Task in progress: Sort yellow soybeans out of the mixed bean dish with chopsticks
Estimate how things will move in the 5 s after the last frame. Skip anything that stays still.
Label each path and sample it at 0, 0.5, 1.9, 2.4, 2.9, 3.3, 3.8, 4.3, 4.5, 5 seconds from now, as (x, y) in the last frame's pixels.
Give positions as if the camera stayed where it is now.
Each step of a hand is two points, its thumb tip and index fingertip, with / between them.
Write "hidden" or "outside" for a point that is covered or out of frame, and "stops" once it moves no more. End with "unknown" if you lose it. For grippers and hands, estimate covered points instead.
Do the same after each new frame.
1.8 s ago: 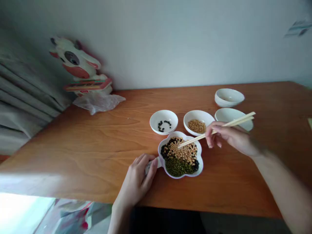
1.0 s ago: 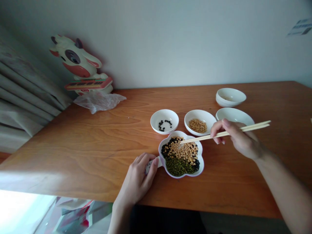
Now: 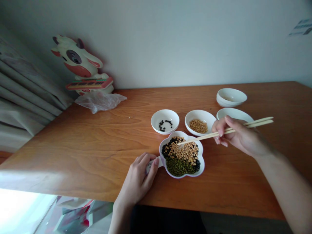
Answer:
pair of wooden chopsticks: (226, 132) (226, 137) (223, 144) (231, 139) (253, 129) (242, 136) (225, 142) (227, 142) (231, 140) (227, 144)
right hand: (227, 116)/(222, 136) (227, 121)/(213, 143) (224, 130)/(208, 149) (242, 121)/(215, 144) (292, 115)/(235, 125) (265, 116)/(222, 138) (234, 127)/(210, 147) (234, 128)/(211, 148) (242, 126)/(214, 146) (233, 133)/(209, 148)

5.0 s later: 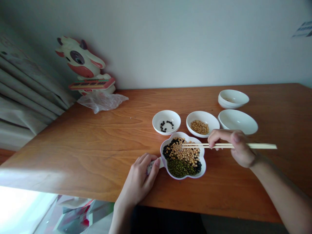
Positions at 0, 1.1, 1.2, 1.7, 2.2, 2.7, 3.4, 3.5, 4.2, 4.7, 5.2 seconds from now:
pair of wooden chopsticks: (229, 146) (230, 145) (229, 145) (226, 145) (226, 146) (225, 147) (242, 142) (247, 140) (252, 134) (229, 146) (227, 147)
right hand: (235, 135)/(211, 150) (221, 137)/(215, 150) (225, 134)/(214, 149) (231, 135)/(209, 151) (227, 135)/(210, 152) (231, 136)/(209, 153) (266, 125)/(222, 146) (280, 123)/(227, 143) (285, 120)/(229, 131) (241, 133)/(213, 152) (236, 133)/(212, 153)

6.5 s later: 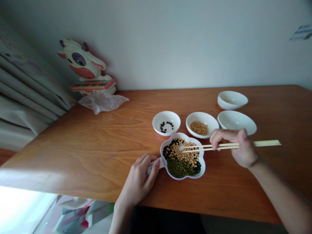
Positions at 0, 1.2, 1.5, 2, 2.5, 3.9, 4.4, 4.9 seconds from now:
pair of wooden chopsticks: (231, 146) (232, 147) (228, 148) (231, 148) (250, 140) (231, 146) (231, 146) (229, 147)
right hand: (247, 131)/(217, 152) (249, 132)/(216, 153) (233, 135)/(212, 154) (237, 134)/(214, 154) (283, 131)/(227, 141) (234, 132)/(213, 151) (246, 132)/(214, 152) (240, 135)/(211, 152)

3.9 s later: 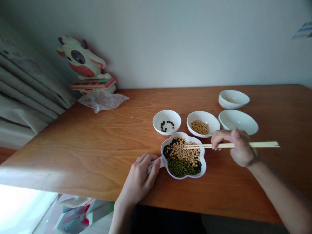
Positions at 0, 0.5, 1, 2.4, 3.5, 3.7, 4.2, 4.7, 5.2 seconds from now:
pair of wooden chopsticks: (232, 145) (232, 145) (229, 147) (247, 144) (232, 146) (230, 146) stops
right hand: (236, 131)/(213, 150) (248, 131)/(214, 151) (241, 134)/(212, 151) (267, 127)/(225, 147) (249, 131)/(217, 151) (239, 132)/(216, 152) (242, 131)/(214, 151) (235, 135)/(211, 151) (237, 133)/(213, 152)

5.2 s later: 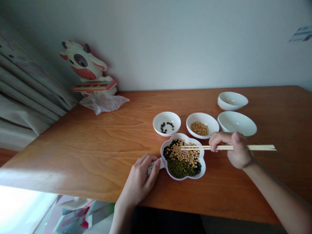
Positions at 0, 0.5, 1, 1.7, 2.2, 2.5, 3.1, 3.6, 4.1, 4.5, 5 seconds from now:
pair of wooden chopsticks: (228, 148) (251, 142) (254, 140) (228, 148) (230, 147) (229, 147) (226, 147) (224, 148) (224, 149) (227, 149) (254, 139)
right hand: (236, 134)/(213, 153) (285, 132)/(229, 143) (278, 133)/(230, 135) (238, 136)/(213, 153) (244, 132)/(217, 152) (236, 133)/(214, 153) (235, 134)/(211, 153) (231, 136)/(209, 154) (232, 136)/(211, 154) (235, 134)/(213, 154) (291, 123)/(236, 141)

